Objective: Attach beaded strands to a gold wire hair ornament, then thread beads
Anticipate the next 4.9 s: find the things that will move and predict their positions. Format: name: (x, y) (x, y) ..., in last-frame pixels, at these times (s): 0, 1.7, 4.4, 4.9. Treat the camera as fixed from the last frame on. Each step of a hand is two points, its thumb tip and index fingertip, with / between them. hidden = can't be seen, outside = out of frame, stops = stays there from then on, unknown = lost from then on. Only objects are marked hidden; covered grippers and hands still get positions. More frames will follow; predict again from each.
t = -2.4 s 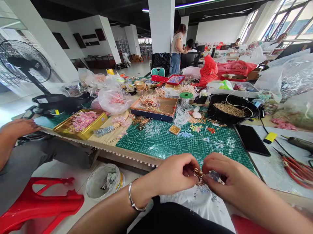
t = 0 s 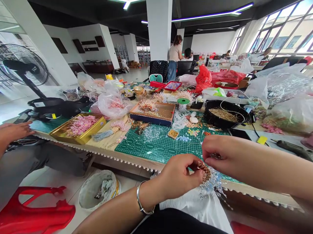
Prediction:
gold wire hair ornament with blue beads: (209, 178) (190, 140) hidden (205, 163)
left hand: (203, 173)/(205, 173) (184, 147)/(189, 142) unknown

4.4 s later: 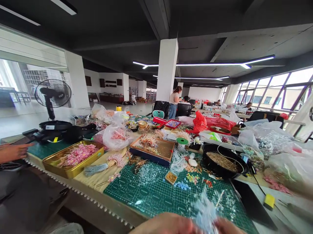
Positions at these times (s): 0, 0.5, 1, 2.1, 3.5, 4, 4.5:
gold wire hair ornament with blue beads: hidden (205, 227) outside outside (193, 183) (210, 159) (215, 145)
red-handled snips with white tape: hidden hidden hidden outside outside outside (242, 186)

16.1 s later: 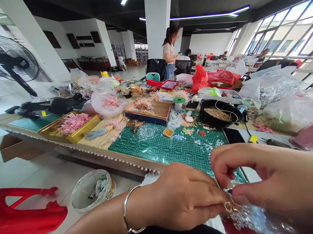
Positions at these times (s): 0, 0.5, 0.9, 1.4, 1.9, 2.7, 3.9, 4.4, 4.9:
gold wire hair ornament with blue beads: (243, 212) (246, 223) (249, 219) (246, 222) (241, 217) (241, 204) (207, 112) (215, 97) (227, 99)
red-handled pliers: hidden hidden hidden hidden hidden (277, 167) (277, 167) (275, 145) (274, 124)
left hand: (230, 214)/(235, 216) (234, 228)/(242, 229) (229, 220)/(241, 223) (228, 222)/(235, 222) (230, 210)/(229, 212) (228, 187)/(220, 191) (205, 102)/(201, 109) (211, 98)/(210, 101) (223, 101)/(222, 102)
right hand: (229, 193)/(228, 190) (249, 213)/(250, 214) (241, 204)/(257, 203) (243, 214)/(229, 205) (221, 180)/(231, 186) (233, 197)/(220, 192) unknown

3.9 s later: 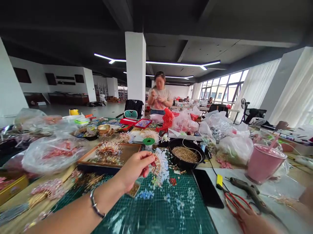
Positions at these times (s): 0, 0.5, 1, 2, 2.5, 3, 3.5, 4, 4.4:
gold wire hair ornament with blue beads: (159, 167) (171, 144) (183, 143) (187, 144) (187, 144) (188, 143) (185, 143) (182, 139) (183, 140)
red-handled snips with white tape: (236, 201) (236, 201) (236, 201) (236, 201) (236, 201) (236, 201) (236, 201) (219, 161) (221, 152)
red-handled pliers: (238, 213) (229, 188) (222, 167) (194, 155) (193, 152) (195, 154) (232, 206) (232, 206) hidden
left hand: (156, 156)/(155, 162) (168, 145)/(168, 148) (180, 146)/(180, 146) (183, 145)/(182, 146) (182, 144)/(181, 145) (182, 144)/(180, 145) (182, 142)/(180, 143) (180, 141)/(177, 142) (178, 142)/(178, 142)

